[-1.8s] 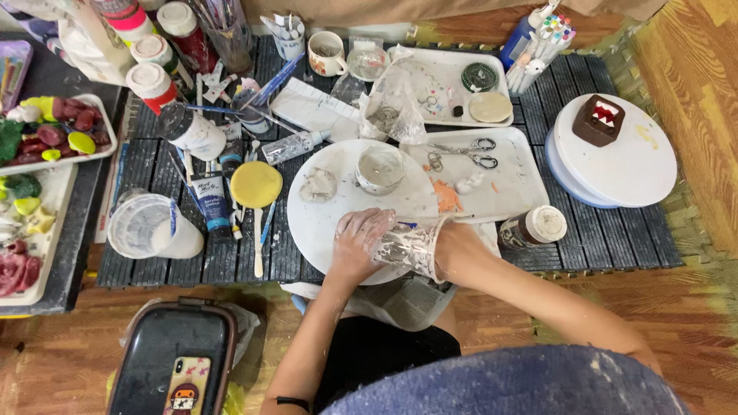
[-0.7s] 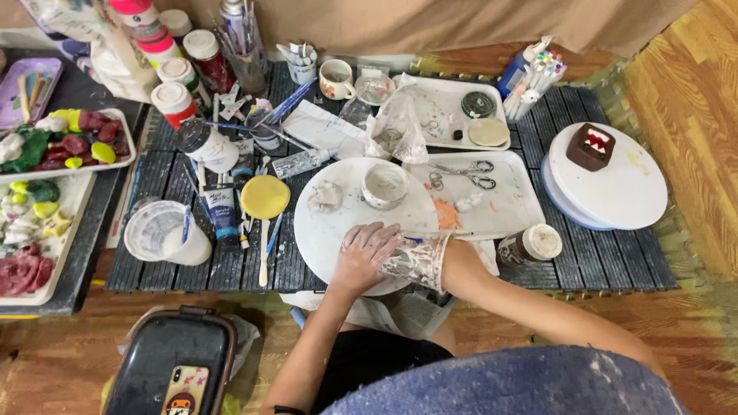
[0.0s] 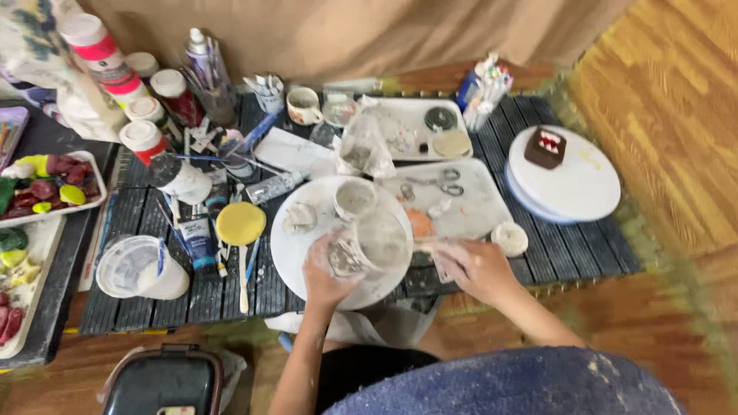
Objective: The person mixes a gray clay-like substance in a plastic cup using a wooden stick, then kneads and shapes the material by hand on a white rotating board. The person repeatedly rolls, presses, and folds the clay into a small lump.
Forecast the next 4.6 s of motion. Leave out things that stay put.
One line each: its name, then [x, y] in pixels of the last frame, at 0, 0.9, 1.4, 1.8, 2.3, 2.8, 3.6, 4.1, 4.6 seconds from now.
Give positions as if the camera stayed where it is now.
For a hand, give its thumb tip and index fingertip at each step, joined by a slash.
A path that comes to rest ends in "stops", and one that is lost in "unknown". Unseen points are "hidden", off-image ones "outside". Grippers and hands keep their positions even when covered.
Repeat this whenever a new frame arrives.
clay-smeared clear plastic cup: [369, 246] [344, 233] [331, 229] [339, 232] [338, 233] [341, 234] [349, 236] [339, 231] [339, 234]
wooden mixing stick: [422, 246] [396, 234] [395, 207] [392, 212] [387, 217] [395, 226] [396, 232] stops
left hand: [365, 267]/[335, 230] [360, 258]/[324, 219] [356, 254]/[320, 220] [357, 257]/[321, 220] [358, 258]/[322, 220] [359, 260]/[323, 221] [365, 263]/[328, 220] [361, 258]/[326, 216] [359, 260]/[327, 220]
right hand: [438, 257]/[435, 245] [417, 246]/[410, 234] [413, 230]/[406, 219] [415, 226]/[410, 215] [416, 233]/[408, 222] [424, 238]/[417, 228] [418, 243]/[414, 229] [427, 246]/[418, 227] [427, 248]/[415, 232]

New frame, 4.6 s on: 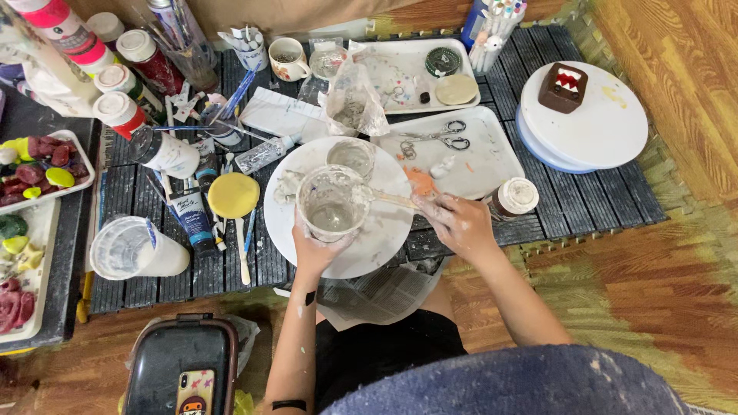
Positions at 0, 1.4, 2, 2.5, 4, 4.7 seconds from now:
clay-smeared clear plastic cup: [332, 205] [322, 205] [351, 225] [354, 228] [354, 222] [352, 219]
wooden mixing stick: [395, 199] [385, 205] [411, 193] [416, 191] [413, 205] [416, 228]
left hand: [355, 231]/[318, 191] [346, 234]/[318, 200] [358, 248]/[329, 203] [360, 250]/[330, 205] [342, 239]/[319, 204] [344, 232]/[318, 198]
right hand: [428, 212]/[413, 197] [426, 216]/[420, 200] [450, 198]/[440, 182] [457, 192]/[449, 188] [448, 209]/[432, 204] [443, 229]/[429, 218]

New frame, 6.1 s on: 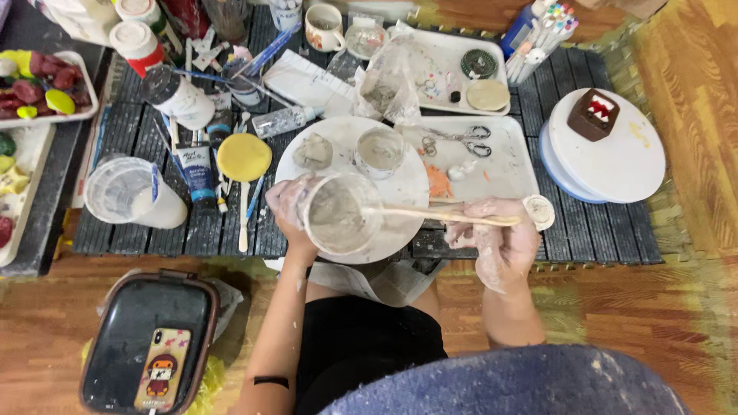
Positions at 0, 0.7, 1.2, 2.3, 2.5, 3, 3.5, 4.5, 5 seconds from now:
clay-smeared clear plastic cup: [339, 213] [376, 216] [391, 218] [400, 218] [399, 224] [394, 220] [397, 239] [396, 248] [395, 248]
wooden mixing stick: [436, 214] [375, 208] [390, 212] [399, 226] [401, 209] [394, 230] [392, 231] [398, 246] [397, 228]
left hand: [328, 199]/[311, 180] [380, 245]/[360, 191] [400, 249]/[379, 191] [406, 247]/[385, 197] [401, 255]/[386, 203] [399, 252]/[381, 196] [396, 256]/[378, 200] [398, 249]/[389, 210] [397, 250]/[394, 213]
right hand: [482, 217]/[478, 211] [390, 220]/[387, 220] [414, 218]/[405, 216] [421, 224]/[417, 221] [424, 211]/[414, 204] [423, 227]/[425, 226] [427, 225]/[422, 225] [428, 253]/[429, 250] [425, 252]/[431, 252]

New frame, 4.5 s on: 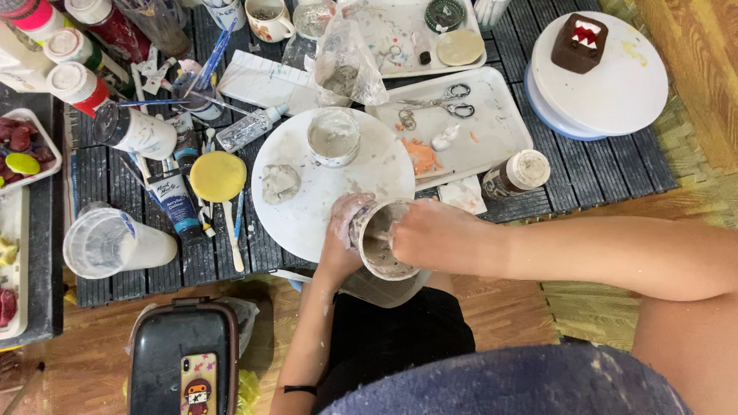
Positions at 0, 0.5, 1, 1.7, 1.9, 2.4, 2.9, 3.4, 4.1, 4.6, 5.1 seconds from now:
clay-smeared clear plastic cup: [384, 237] [383, 237] [384, 229] [400, 222] [402, 221] [400, 221] [402, 221] [406, 226] [406, 217] [411, 226] [395, 201]
wooden mixing stick: [382, 239] [378, 219] [388, 219] hidden hidden hidden hidden hidden hidden hidden [426, 207]
left hand: [387, 238]/[369, 200] [387, 238]/[374, 202] [387, 242]/[368, 197] [400, 239]/[381, 196] [401, 240]/[382, 195] [393, 245]/[382, 195] [393, 246]/[383, 195] [396, 245]/[387, 195] [399, 242]/[386, 195] [399, 249]/[391, 198] [392, 233]/[364, 185]
right hand: [414, 241]/[415, 237] [412, 238]/[419, 237] [420, 236]/[421, 235] [419, 235]/[424, 239] [431, 229]/[436, 228] [435, 221]/[431, 222] [425, 231]/[429, 229] [441, 239]/[445, 237] [441, 232]/[441, 229] [448, 232]/[443, 234] [426, 219]/[425, 216]

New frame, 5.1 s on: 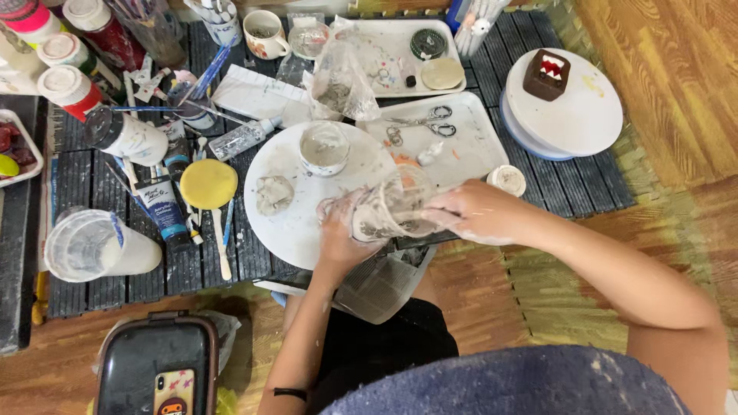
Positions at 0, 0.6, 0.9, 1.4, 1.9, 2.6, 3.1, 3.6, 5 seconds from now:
clay-smeared clear plastic cup: [392, 206] [375, 195] [359, 190] [326, 189] [219, 230] [213, 235] [181, 236] [199, 228] [183, 225]
wooden mixing stick: [424, 209] [421, 196] [402, 186] [377, 171] [341, 179] [307, 186] [331, 182] [334, 177] [346, 178]
gray clay lump: [273, 195] [273, 195] [273, 195] [273, 195] [273, 195] [273, 195] [273, 195] [273, 195] [294, 205]
left hand: [388, 238]/[364, 190] [382, 232]/[345, 183] [368, 226]/[332, 181] [356, 220]/[317, 190] [262, 241]/[199, 233] [260, 246]/[213, 238] [226, 239]/[177, 233] [245, 238]/[204, 231] [269, 205]/[289, 187]
right hand: [425, 218]/[423, 218] [440, 204]/[429, 195] [421, 205]/[416, 185] [388, 185]/[373, 178] [355, 188]/[348, 181] [329, 200]/[315, 185] [347, 194]/[339, 180] [350, 193]/[343, 180] [357, 190]/[350, 177]

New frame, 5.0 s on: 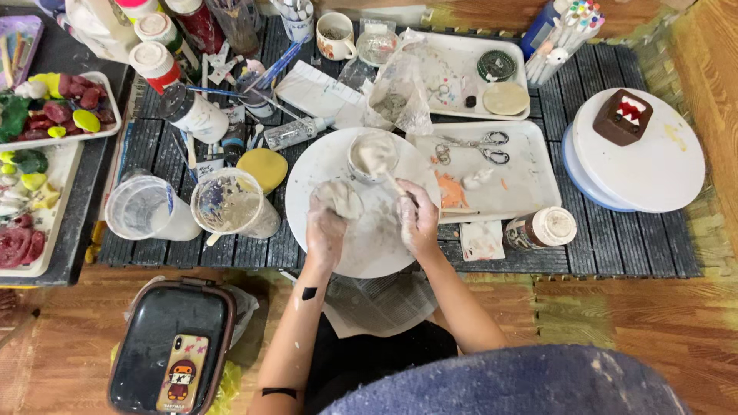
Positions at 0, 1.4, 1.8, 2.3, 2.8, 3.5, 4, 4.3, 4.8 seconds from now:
wooden mixing stick: [394, 183] [371, 200] [402, 191] [393, 176] [385, 209] [423, 186] [389, 154] [401, 157] [401, 157]
gray clay lump: [339, 201] [329, 195] [326, 192] [343, 195] [342, 200] [330, 196] [335, 192] [351, 195] [369, 204]
left hand: [316, 197]/[337, 183] [336, 193]/[326, 176] [331, 192]/[314, 174] [371, 211]/[331, 179] [362, 211]/[331, 182] [348, 195]/[317, 173] [358, 198]/[323, 169] [365, 205]/[324, 163] [369, 215]/[357, 176]
right hand: [403, 197]/[399, 183] [396, 210]/[382, 204] [426, 204]/[414, 193] [423, 184]/[408, 177] [408, 213]/[394, 209] [447, 202]/[437, 192] [417, 149]/[435, 127] [361, 213]/[373, 182] [368, 212]/[370, 186]

